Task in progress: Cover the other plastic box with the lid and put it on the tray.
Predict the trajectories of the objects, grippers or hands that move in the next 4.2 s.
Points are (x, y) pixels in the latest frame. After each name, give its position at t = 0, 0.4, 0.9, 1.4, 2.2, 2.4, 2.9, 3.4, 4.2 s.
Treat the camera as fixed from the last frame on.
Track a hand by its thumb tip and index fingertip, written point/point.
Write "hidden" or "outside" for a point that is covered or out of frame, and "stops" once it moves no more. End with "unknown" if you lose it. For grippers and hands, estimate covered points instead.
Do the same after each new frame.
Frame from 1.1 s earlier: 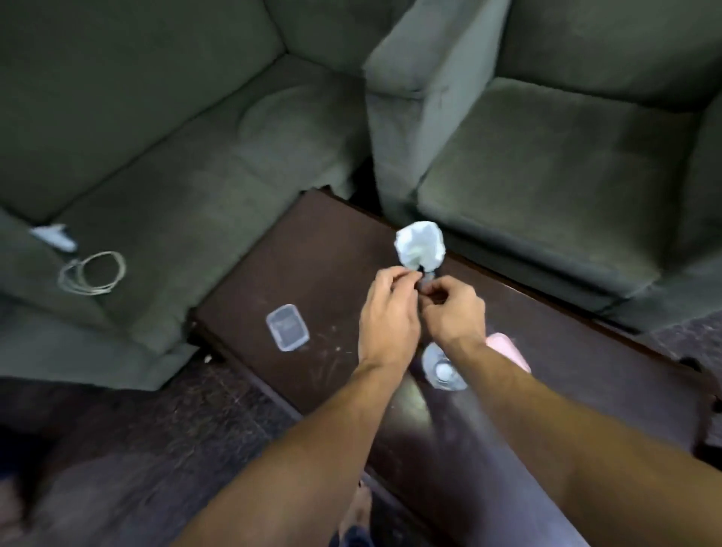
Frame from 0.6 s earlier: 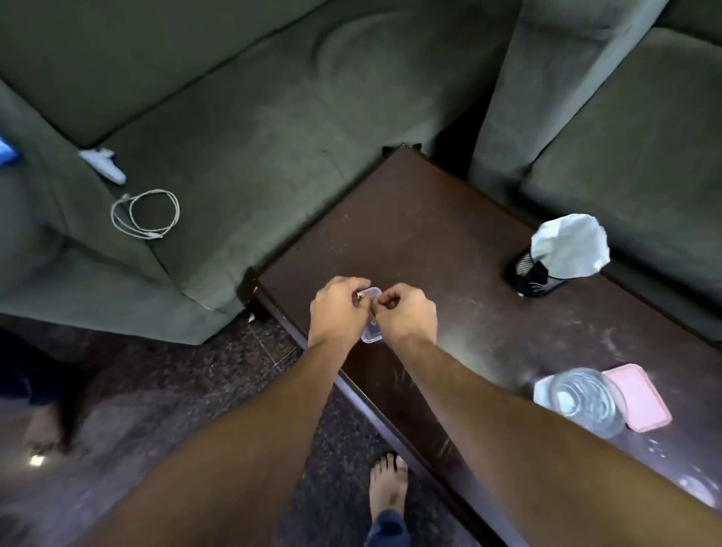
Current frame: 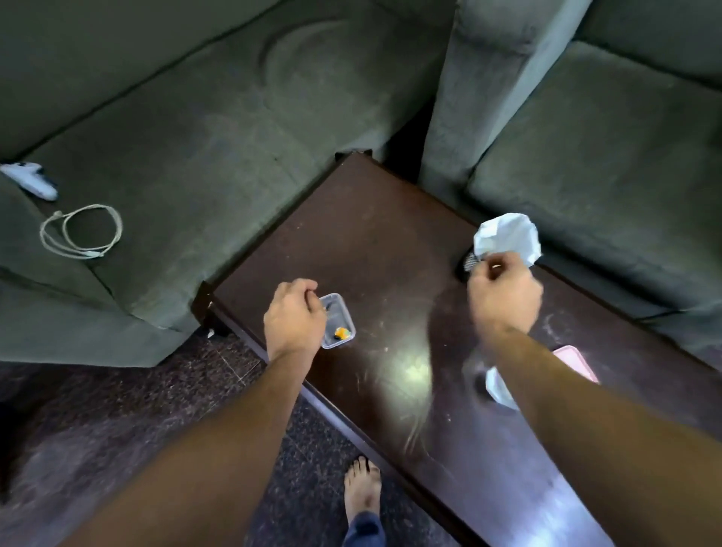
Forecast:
small clear plastic box: (335, 320) (335, 320) (335, 320) (335, 320) (323, 322) (323, 322) (377, 291) outside outside
pink plastic lid: (574, 365) (570, 376) (568, 352) (361, 281) (328, 318) (329, 318) (375, 286) outside outside
left hand: (307, 294)/(312, 284) (401, 294)/(404, 287) (422, 295)/(425, 290) (330, 264)/(340, 291) (321, 295)/(323, 292) (323, 300)/(323, 295) (359, 272)/(357, 275) outside outside
right hand: (484, 264)/(484, 264) (562, 360)/(580, 352) (552, 355)/(594, 330) (346, 298)/(377, 282) (309, 334)/(345, 323) (310, 335)/(345, 319) (372, 312)/(390, 287) outside outside

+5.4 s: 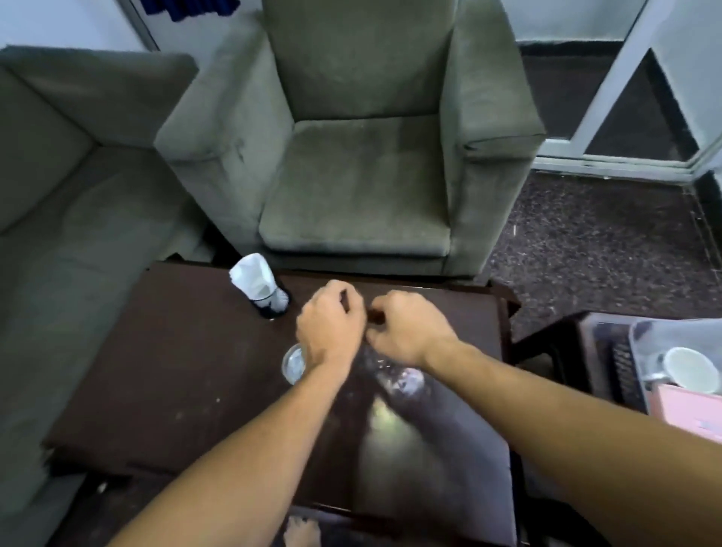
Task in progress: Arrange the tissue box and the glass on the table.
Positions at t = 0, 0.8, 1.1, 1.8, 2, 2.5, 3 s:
black mesh tissue holder with white tissues: (261, 286) (261, 286) (258, 284) (247, 305) (240, 315) (241, 317) (233, 313)
clear drinking glass: (294, 363) (300, 365) (303, 365) (305, 346) (307, 341) stops
left hand: (350, 291)/(351, 294) (275, 313)/(240, 295) (278, 304)/(241, 284) (264, 326)/(237, 316) (256, 334)/(230, 320) (259, 336)/(233, 322) (243, 338)/(200, 304)
right hand: (366, 331)/(371, 325) (289, 391)/(304, 332) (284, 388)/(318, 339) (289, 364)/(310, 333) (288, 357)/(314, 328) (288, 351)/(322, 323) (283, 360)/(342, 316)

